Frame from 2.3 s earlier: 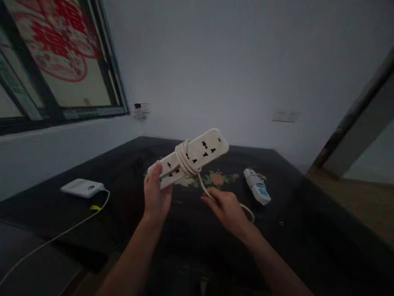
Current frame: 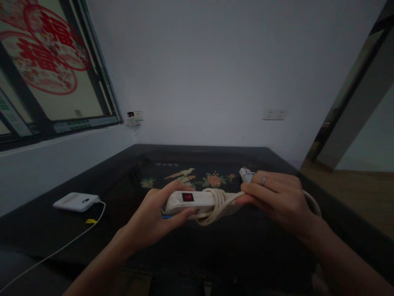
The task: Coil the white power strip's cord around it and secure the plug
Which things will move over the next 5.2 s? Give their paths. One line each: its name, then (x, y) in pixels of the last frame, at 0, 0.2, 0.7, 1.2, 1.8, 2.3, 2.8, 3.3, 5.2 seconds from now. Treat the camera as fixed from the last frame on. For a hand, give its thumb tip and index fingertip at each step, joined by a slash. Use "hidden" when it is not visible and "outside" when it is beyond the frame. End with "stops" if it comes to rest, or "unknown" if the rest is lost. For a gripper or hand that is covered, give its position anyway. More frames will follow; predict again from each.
white power strip with cord and red switch: (208, 204) (212, 214) (214, 237) (198, 181) (175, 165) (183, 177) (177, 167) (181, 172) (212, 202)
left hand: (193, 211)/(197, 195) (190, 221)/(198, 203) (172, 220)/(182, 206) (165, 183)/(173, 180) (156, 170)/(157, 171) (159, 175)/(164, 174) (155, 172)/(160, 171) (166, 178)/(164, 176) (184, 197)/(190, 196)
right hand: (236, 199)/(239, 191) (232, 197)/(234, 189) (213, 191)/(223, 207) unknown

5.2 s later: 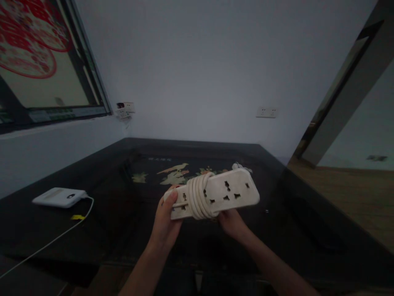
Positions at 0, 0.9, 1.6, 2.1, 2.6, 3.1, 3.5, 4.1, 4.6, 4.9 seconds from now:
white power strip with cord and red switch: (205, 196) (199, 187) (199, 184) (205, 193) (203, 195) (203, 195) (197, 192) (196, 193) (201, 194) (199, 197)
left hand: (178, 190)/(183, 190) (181, 189)/(180, 188) (179, 190)/(180, 191) (188, 205)/(185, 202) (195, 212)/(187, 205) (194, 216)/(188, 192) (196, 218)/(180, 193) (198, 227)/(177, 198) (199, 229)/(189, 199) (175, 217)/(186, 199)
right hand: (209, 201)/(204, 207) (209, 204)/(210, 207) (202, 233)/(196, 216) (197, 224)/(205, 217) (207, 221)/(209, 214) (208, 225)/(210, 215) (207, 223)/(207, 217) (205, 219)/(206, 217) (208, 222)/(210, 221) (205, 229)/(206, 220)

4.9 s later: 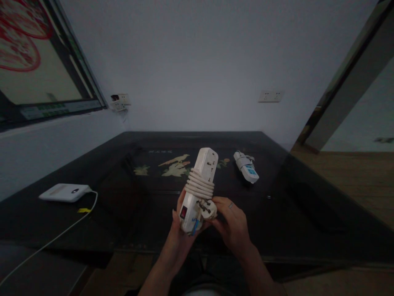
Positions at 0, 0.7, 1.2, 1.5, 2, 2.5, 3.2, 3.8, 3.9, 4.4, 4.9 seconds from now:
white power strip with cord and red switch: (199, 187) (190, 202) (186, 200) (184, 199) (179, 197) (181, 197) (182, 193) (172, 190) (172, 190) (181, 196) (187, 203)
left hand: (175, 207)/(186, 190) (193, 223)/(204, 212) (189, 214)/(195, 207) (189, 214)/(189, 200) (186, 211)/(178, 195) (190, 212)/(167, 191) (193, 208)/(166, 186) (186, 206)/(155, 185) (185, 203)/(159, 185) (183, 211)/(178, 193) (186, 230)/(181, 199)
right hand: (207, 218)/(207, 209) (209, 221)/(208, 215) (213, 214)/(208, 209) (207, 217)/(204, 216) (200, 215)/(199, 216) (204, 212)/(203, 214) (204, 208)/(206, 208) (192, 204)/(202, 207) (188, 203)/(199, 205) (194, 223)/(199, 222) (198, 251)/(193, 203)

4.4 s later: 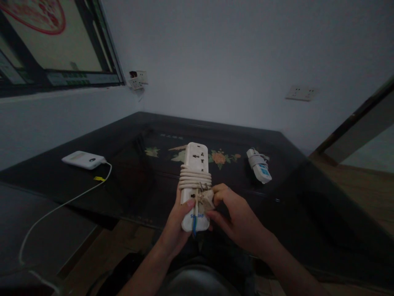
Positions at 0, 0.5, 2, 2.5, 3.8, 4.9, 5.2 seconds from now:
white power strip with cord and red switch: (196, 183) (203, 190) (214, 203) (217, 210) (218, 205) (217, 203) (216, 202)
left hand: (197, 197)/(190, 179) (200, 216)/(193, 185) (202, 221)/(221, 226) (205, 231)/(216, 209) (209, 232)/(209, 194) (219, 242)/(208, 188) (218, 239)/(209, 186)
right hand: (207, 211)/(212, 211) (211, 239)/(213, 192) (222, 248)/(229, 191) (236, 259)/(238, 203) (222, 254)/(230, 196) (213, 244)/(223, 199) (214, 241)/(222, 199)

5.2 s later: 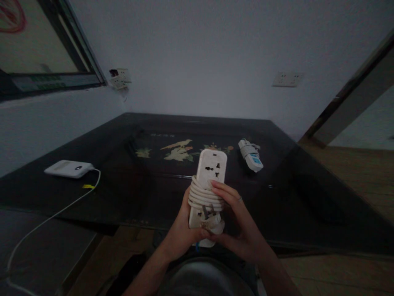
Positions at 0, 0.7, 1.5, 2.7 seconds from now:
white power strip with cord and red switch: (207, 197) (202, 192) (201, 191) (212, 179)
left hand: (210, 233)/(201, 182) (207, 223)/(191, 178) (196, 202)/(195, 182) (203, 195)/(199, 184)
right hand: (208, 236)/(212, 193) (213, 226)/(211, 206) (214, 208)/(218, 178) (231, 191)/(230, 179)

